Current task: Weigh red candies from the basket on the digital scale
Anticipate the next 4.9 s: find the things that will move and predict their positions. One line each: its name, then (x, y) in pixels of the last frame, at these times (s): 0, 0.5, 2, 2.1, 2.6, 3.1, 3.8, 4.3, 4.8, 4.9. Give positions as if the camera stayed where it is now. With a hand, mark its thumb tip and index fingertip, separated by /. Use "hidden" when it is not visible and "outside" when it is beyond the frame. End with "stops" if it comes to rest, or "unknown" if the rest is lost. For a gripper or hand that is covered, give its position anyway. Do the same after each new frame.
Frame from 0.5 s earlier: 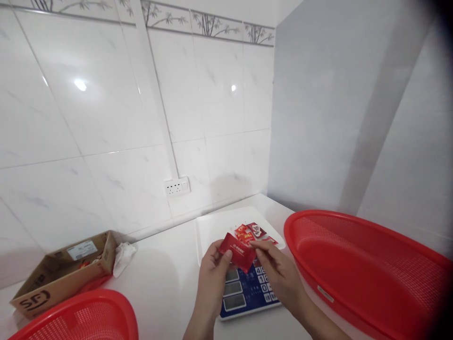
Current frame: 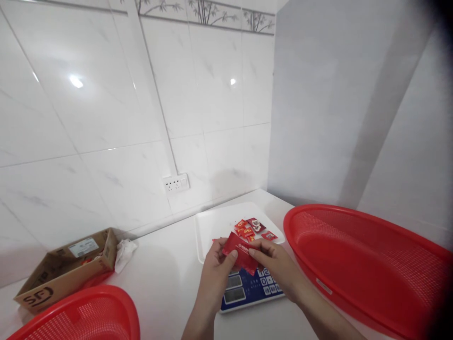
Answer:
left hand: (238, 249)/(236, 242) (242, 254)/(233, 241) (242, 260)/(229, 235) (241, 259)/(227, 233) (240, 259)/(233, 238) (238, 259)/(231, 238) (240, 259)/(232, 239) (242, 261)/(241, 250) (240, 261)/(242, 254) (241, 262)/(243, 254)
right hand: (247, 249)/(247, 253) (248, 255)/(244, 248) (248, 253)/(241, 243) (248, 254)/(241, 244) (248, 254)/(242, 244) (246, 253)/(240, 243) (249, 259)/(245, 242) (250, 258)/(245, 247) (249, 253)/(250, 260) (250, 253)/(251, 261)

